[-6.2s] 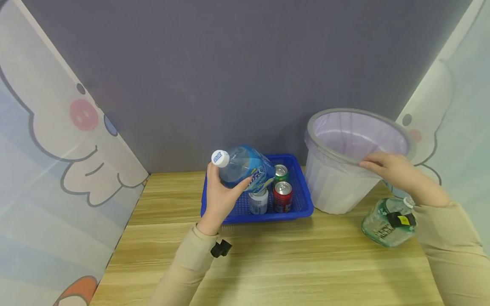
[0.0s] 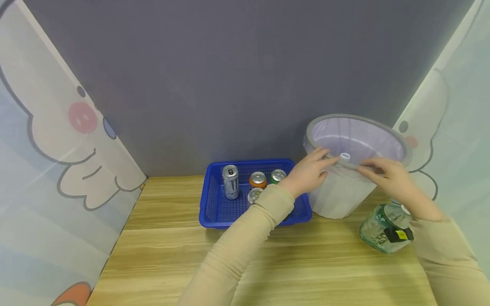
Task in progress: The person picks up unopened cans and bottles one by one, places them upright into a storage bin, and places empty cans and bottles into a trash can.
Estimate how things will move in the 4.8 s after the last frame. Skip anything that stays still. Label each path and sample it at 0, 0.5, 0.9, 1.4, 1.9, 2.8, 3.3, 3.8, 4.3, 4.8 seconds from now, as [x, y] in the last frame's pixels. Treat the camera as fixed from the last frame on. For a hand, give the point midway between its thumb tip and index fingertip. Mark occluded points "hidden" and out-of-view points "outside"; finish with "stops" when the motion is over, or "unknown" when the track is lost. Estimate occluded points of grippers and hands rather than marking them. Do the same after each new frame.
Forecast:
large plastic bottle with green label: [385, 228] [385, 228] [385, 228] [385, 228] [386, 229] [384, 229] [378, 230] [372, 230] [366, 228] [378, 213]
right hand: [366, 169] [392, 169] [401, 179] [398, 198] [398, 209] [400, 219] unknown

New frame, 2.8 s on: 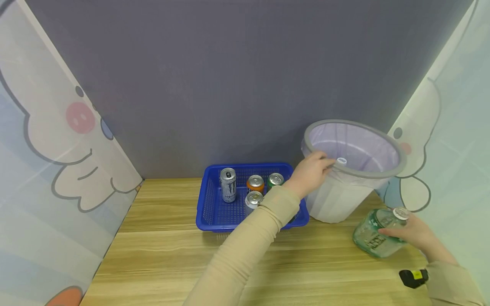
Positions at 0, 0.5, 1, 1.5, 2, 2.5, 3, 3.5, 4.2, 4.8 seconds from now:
large plastic bottle with green label: [380, 233] [374, 233] [368, 234] [362, 232] [375, 216] [390, 192] [410, 161] [383, 152] [368, 149] [364, 154]

